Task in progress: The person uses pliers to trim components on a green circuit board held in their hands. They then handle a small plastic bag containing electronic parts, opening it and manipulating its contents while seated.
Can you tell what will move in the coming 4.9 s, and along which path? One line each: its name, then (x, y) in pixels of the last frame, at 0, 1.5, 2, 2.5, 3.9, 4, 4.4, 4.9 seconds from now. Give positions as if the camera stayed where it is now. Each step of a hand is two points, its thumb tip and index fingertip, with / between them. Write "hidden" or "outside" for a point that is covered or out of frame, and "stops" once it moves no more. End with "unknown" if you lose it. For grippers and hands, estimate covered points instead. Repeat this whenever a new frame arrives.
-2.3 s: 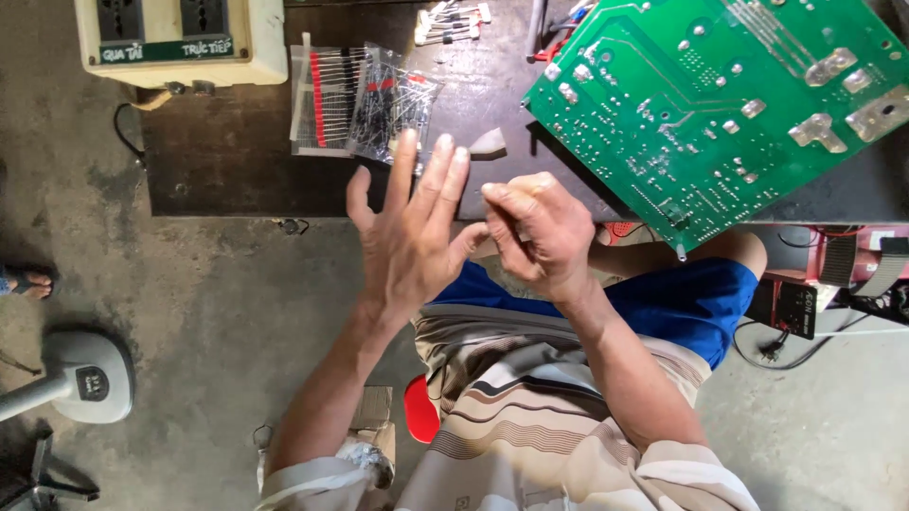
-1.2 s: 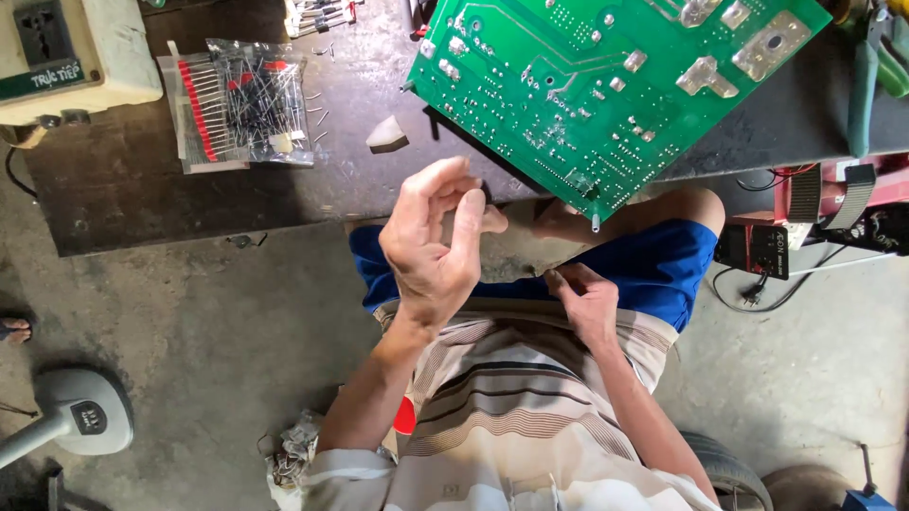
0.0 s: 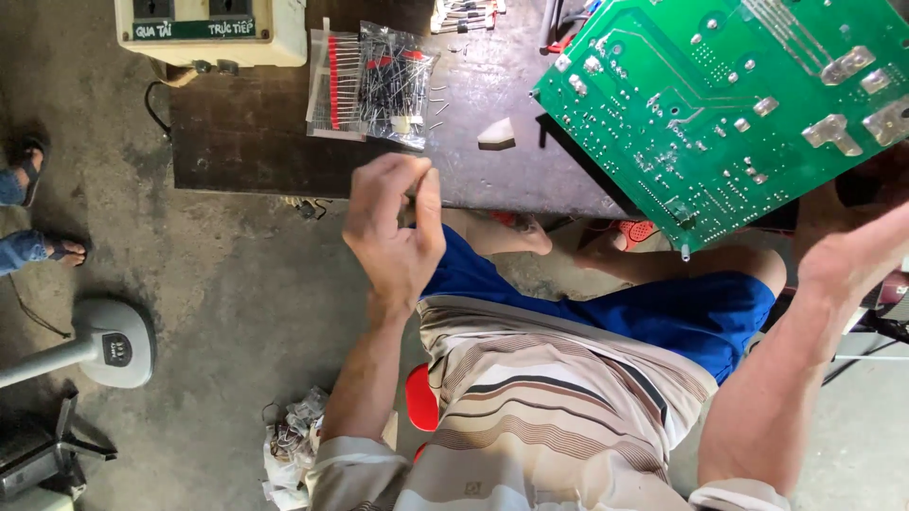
green circuit board: (731, 92) (737, 79) (754, 94) (779, 97) stops
clear zip bag with red-taped parts: hidden outside outside outside outside outside outside (502, 228)
labelled plastic bag with yellow parts: hidden hidden hidden hidden outside outside outside (908, 212)
left hand: (433, 173)/(437, 172) (622, 150)/(582, 44) (644, 171)/(594, 82) (670, 176)/(605, 107) outside outside (638, 7)/outside (429, 219)/(457, 197)
right hand: (826, 137)/(860, 140) (892, 125)/outside outside unknown

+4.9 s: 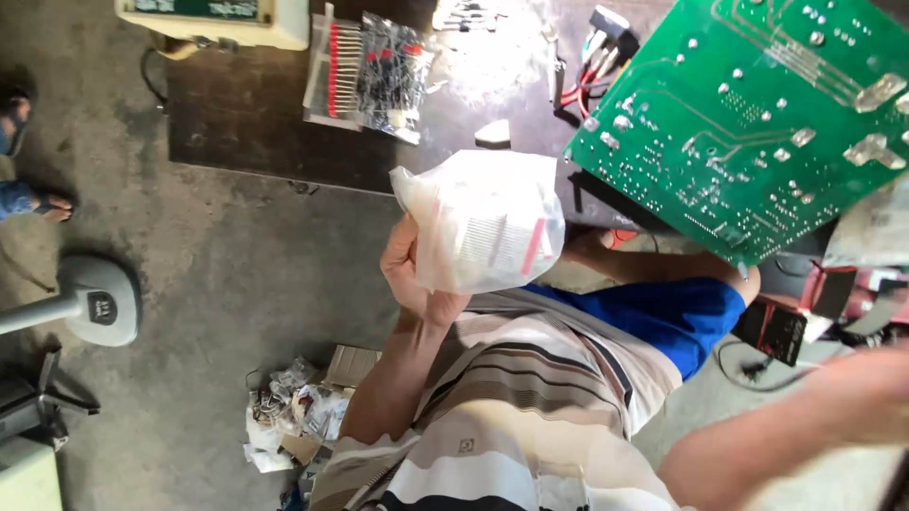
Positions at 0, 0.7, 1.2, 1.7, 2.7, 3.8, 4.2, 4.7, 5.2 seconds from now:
clear zip bag with red-taped parts: (486, 223) (507, 267) (456, 285) (468, 292) (469, 283) (461, 275) (458, 279) (473, 269) (469, 264)
bunch of diode packets with red tape: (366, 75) (366, 75) (366, 75) (366, 75) (366, 75) (366, 75) (366, 75) (334, 84) (350, 231)
left hand: (415, 210)/(443, 192) (432, 251)/(436, 246) (453, 287)/(427, 292) (457, 285)/(453, 294) (438, 283)/(432, 295) (419, 257)/(410, 265) (418, 84)/(292, 23) (358, 92)/(312, 60) (326, 230)/(332, 209)
right hand: (898, 345)/(831, 278) (561, 269)/(567, 263) (514, 276)/(525, 261) (487, 282)/(480, 294) (503, 257)/(501, 261) (481, 272)/(479, 272) (480, 275)/(478, 269) (492, 263)/(491, 258) (482, 252)/(484, 251)

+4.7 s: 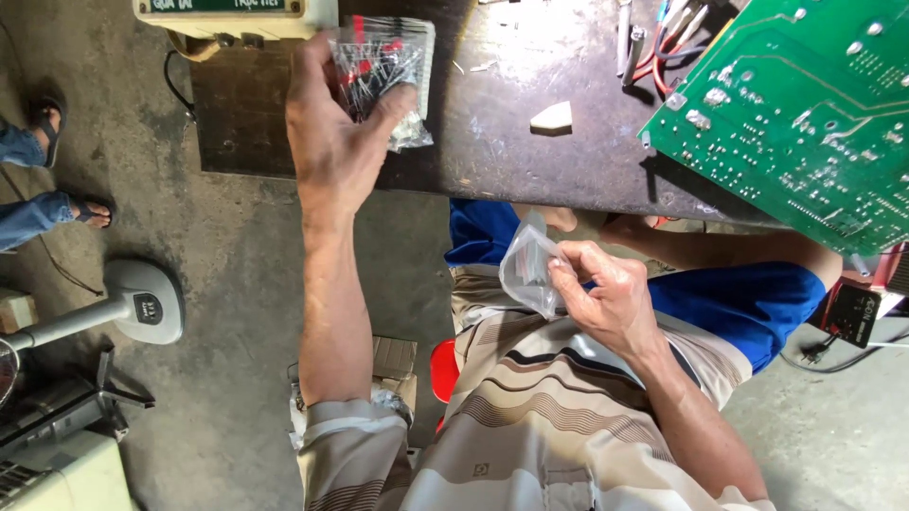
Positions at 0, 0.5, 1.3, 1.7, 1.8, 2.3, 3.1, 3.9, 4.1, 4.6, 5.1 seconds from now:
clear zip bag with red-taped parts: (531, 270) (528, 263) (570, 254) (564, 251) (572, 246) (547, 259) (578, 275) (575, 279) (576, 289) (575, 303) (578, 305)
bunch of diode packets with red tape: (384, 78) (412, 241) (513, 288) (515, 283) (510, 270) (552, 283) hidden hidden hidden hidden hidden
left hand: (411, 86)/(357, 53) (382, 243)/(387, 219) (500, 303)/(509, 277) (515, 296)/(496, 297) (524, 291)/(498, 294) (556, 298)/(549, 294) (549, 282)/(543, 292) (581, 308)/(572, 318) (596, 325)/(582, 334) (528, 14)/outside (477, 127)/(473, 120)
right hand: (556, 265)/(554, 259) (545, 254)/(546, 252) (537, 276)/(532, 276) (536, 277)/(542, 274) (541, 282)/(544, 282) (565, 269)/(552, 275) (588, 276)/(611, 279) (595, 265)/(598, 259) (584, 275)/(589, 272) (582, 302)/(595, 308) (586, 286)/(599, 302)

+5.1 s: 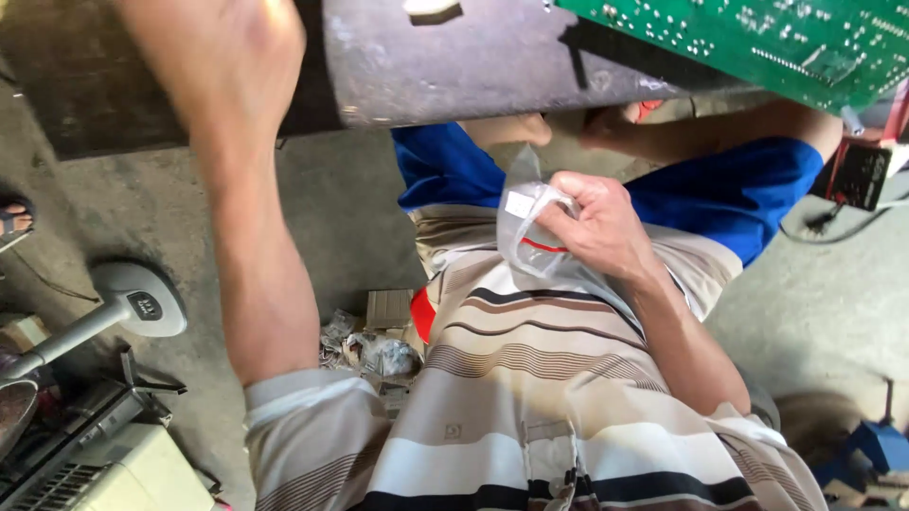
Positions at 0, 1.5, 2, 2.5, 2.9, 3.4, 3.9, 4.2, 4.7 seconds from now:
clear zip bag with red-taped parts: (534, 227) (522, 186) (525, 205) (525, 218) (526, 210) (534, 206) (545, 198) (544, 213) (558, 210)
left hand: (308, 23)/(301, 14) (507, 210)/(509, 210) (498, 205)/(501, 208) (494, 202)/(481, 189) outside outside unknown
right hand: (540, 203)/(557, 219) (521, 212)/(540, 210) (546, 221)/(549, 245) (553, 215)/(574, 242) (556, 220)/(570, 240) (560, 212)/(586, 238) (570, 208)/(587, 239) (568, 217)/(585, 247) (559, 228)/(584, 257)

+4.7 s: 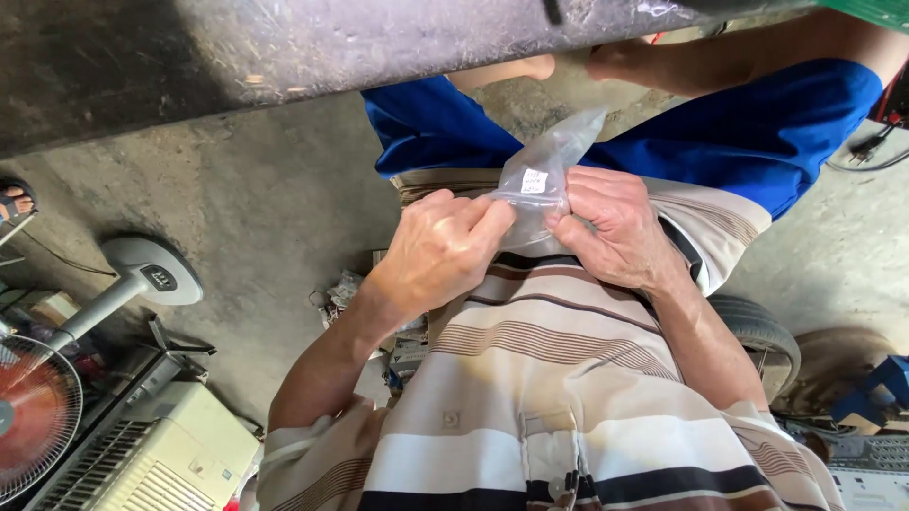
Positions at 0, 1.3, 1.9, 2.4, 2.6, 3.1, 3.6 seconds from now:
clear zip bag with red-taped parts: (543, 182) (526, 195) (552, 214) (539, 221) (543, 221) (533, 213) (528, 214)
left hand: (500, 215)/(495, 229) (460, 210)/(456, 195) (491, 195)/(489, 189) (501, 193)/(503, 197) (514, 198)/(515, 199) (511, 201)/(509, 208) (523, 211)/(526, 211)
right hand: (543, 204)/(575, 236) (573, 184)/(592, 167) (585, 182)/(592, 170) (547, 193)/(541, 190) (555, 184)/(540, 187) (561, 209)/(551, 205) (536, 214)/(537, 209)

